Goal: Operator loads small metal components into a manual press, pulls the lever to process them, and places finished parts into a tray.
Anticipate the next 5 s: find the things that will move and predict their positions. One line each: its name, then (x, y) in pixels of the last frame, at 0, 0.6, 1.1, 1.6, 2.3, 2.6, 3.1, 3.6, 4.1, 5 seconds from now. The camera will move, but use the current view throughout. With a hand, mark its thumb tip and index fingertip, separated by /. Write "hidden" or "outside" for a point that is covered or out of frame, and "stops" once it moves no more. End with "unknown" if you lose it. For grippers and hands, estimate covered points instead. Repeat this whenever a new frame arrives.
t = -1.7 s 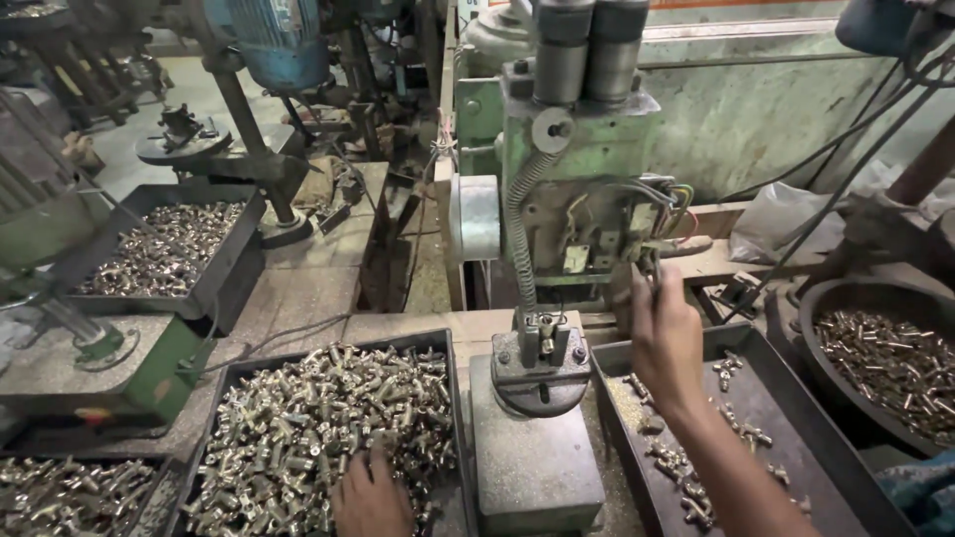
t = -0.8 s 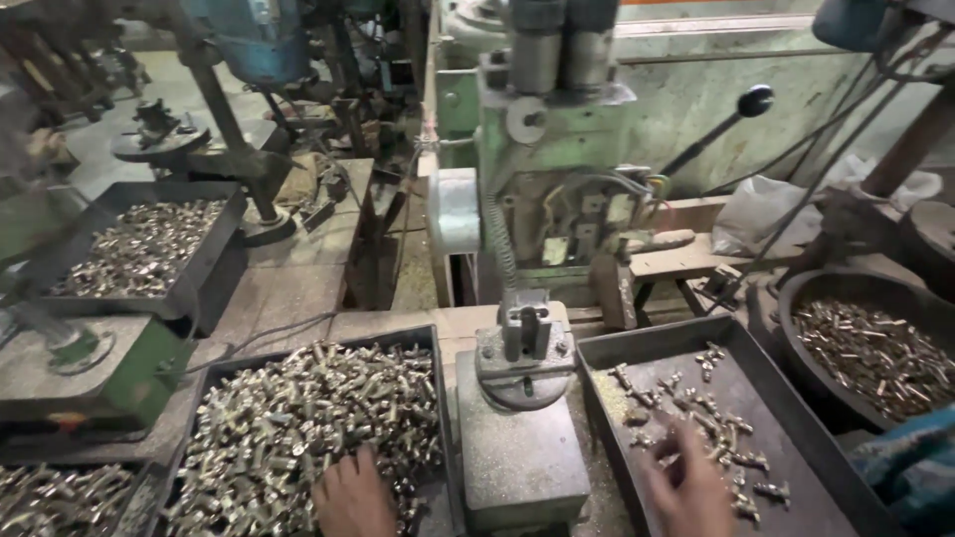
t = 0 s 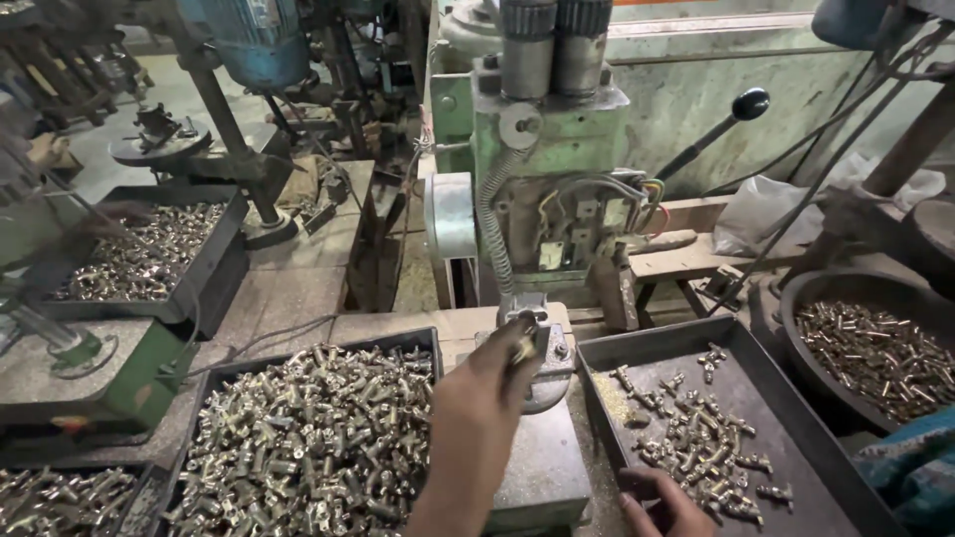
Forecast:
press lever with black ball knob: (712, 136) (725, 235) (638, 283) (706, 134) (706, 134) (725, 190) (632, 276) (709, 135) stops
small brass fitting: hidden hidden hidden hidden hidden hidden hidden (392, 478) (416, 423) (537, 319)
left hand: (521, 369)/(514, 338) (506, 400)/(491, 355) (406, 499)/(397, 457) (387, 482)/(381, 460) (519, 361)/(517, 349) (512, 369)/(503, 371) (417, 482)/(405, 451) (410, 474)/(404, 464) (415, 425)/(417, 400) (546, 364)/(532, 316)
right hand: (621, 498)/(629, 472) (801, 200)/(749, 212) (633, 280)/(638, 275) (524, 367)/(530, 317) (759, 184)/(769, 168) (762, 130)/(714, 140) (623, 269)/(623, 256) (557, 355)/(565, 322) (618, 386)/(637, 353) (765, 122)/(793, 86)

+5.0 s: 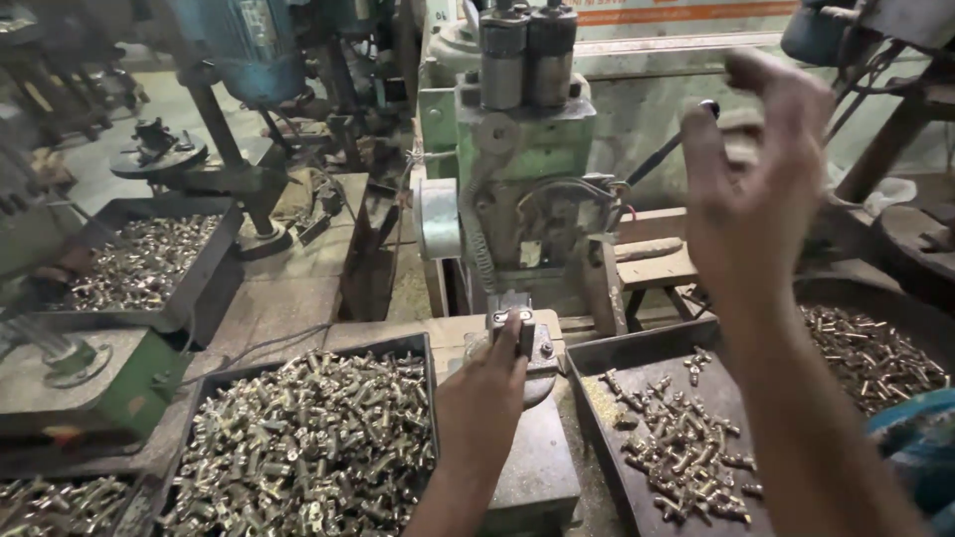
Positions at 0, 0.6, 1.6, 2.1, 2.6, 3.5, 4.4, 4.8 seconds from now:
press lever with black ball knob: (668, 146) (613, 295) (594, 297) (594, 297) (594, 297) (603, 291) (651, 144) (648, 160)
small brass fitting: (512, 321) (496, 339) (496, 339) (496, 339) (496, 339) (496, 339) hidden hidden
small brass fitting: hidden hidden hidden hidden hidden hidden (450, 401) (499, 329)
left hand: (522, 365)/(508, 318) (398, 512)/(388, 484) (394, 497)/(385, 479) (397, 500)/(386, 480) (397, 500)/(387, 477) (382, 502)/(381, 476) (451, 408)/(451, 391) (515, 378)/(499, 337)
right hand: (706, 132)/(730, 100) (609, 301)/(603, 297) (517, 345)/(536, 288) (518, 343)/(539, 276) (704, 94)/(732, 66) (586, 304)/(586, 294) (644, 316)/(655, 287) (657, 112)/(657, 119)

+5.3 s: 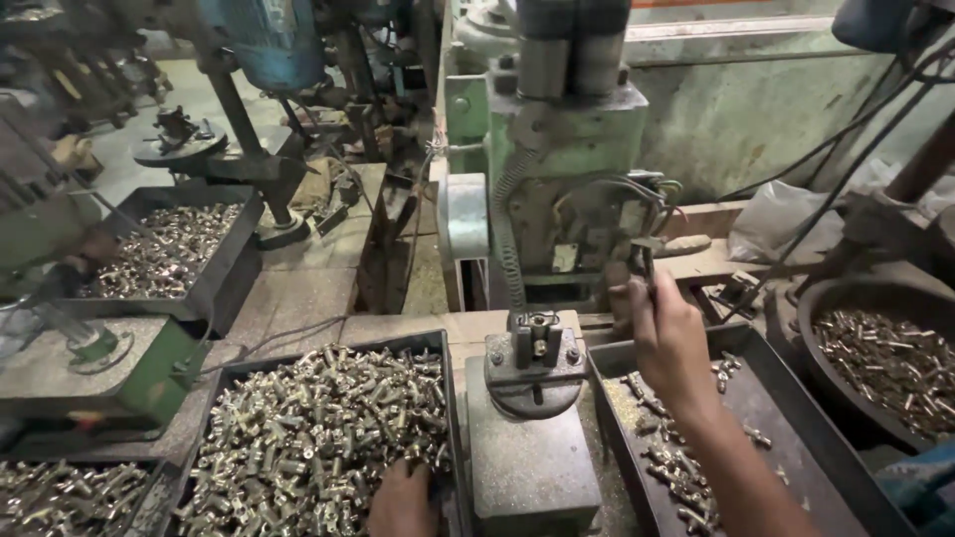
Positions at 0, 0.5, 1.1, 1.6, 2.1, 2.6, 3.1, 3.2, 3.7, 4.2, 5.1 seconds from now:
press lever with black ball knob: (651, 283) (731, 127) (731, 127) (731, 127) (714, 245) (650, 275) (730, 129) (730, 129) (730, 129) (730, 129) (727, 149)
small brass fitting: hidden hidden (429, 421) (547, 325) (539, 329) (539, 329) (535, 329) (533, 327) (534, 339) hidden hidden
small brass fitting: hidden hidden hidden hidden hidden hidden hidden hidden hidden (399, 454) (543, 331)
left hand: (431, 494)/(424, 469) (414, 477)/(415, 470) (415, 431)/(416, 421) (551, 361)/(552, 350) (449, 433)/(443, 409) (435, 496)/(430, 474) (410, 496)/(399, 474) (402, 496)/(396, 478) (396, 496)/(392, 491) (417, 454)/(403, 452) (496, 406)/(491, 383)
right hand: (638, 278)/(634, 278) (595, 338)/(597, 308) (646, 416)/(665, 382) (697, 347)/(702, 326) (722, 234)/(708, 224) (637, 280)/(634, 281) (543, 357)/(543, 311) (555, 360)/(555, 329) (543, 360)/(543, 318) (628, 444)/(655, 403) (795, 69)/(797, 53)

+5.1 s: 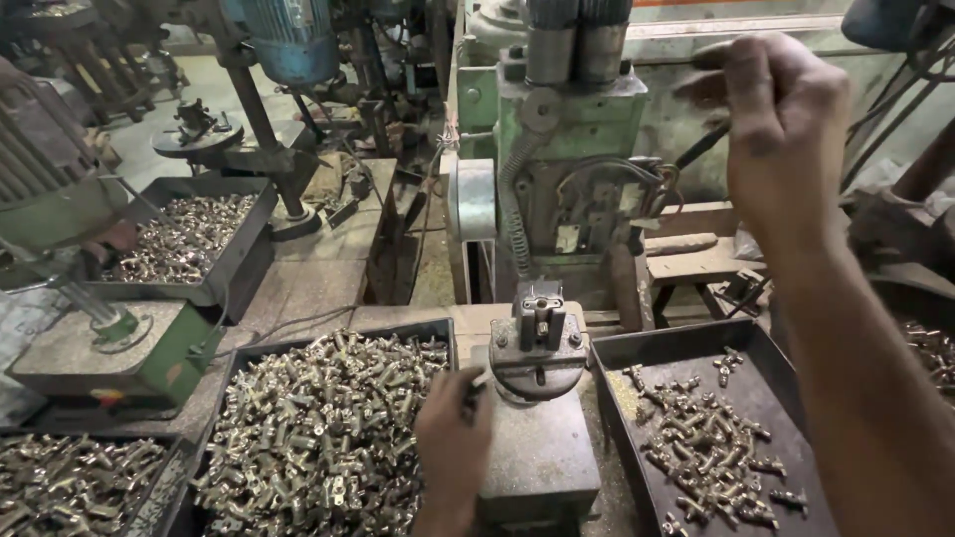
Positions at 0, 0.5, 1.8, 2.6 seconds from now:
press lever with black ball knob: (712, 139) (645, 267) (741, 123) (648, 269)
left hand: (491, 392)/(487, 369) (436, 492)/(431, 466) (540, 361)/(532, 337) (447, 489)/(440, 462)
right hand: (773, 61)/(776, 46) (634, 268)/(634, 261) (780, 198)/(801, 176) (633, 271)/(633, 271)

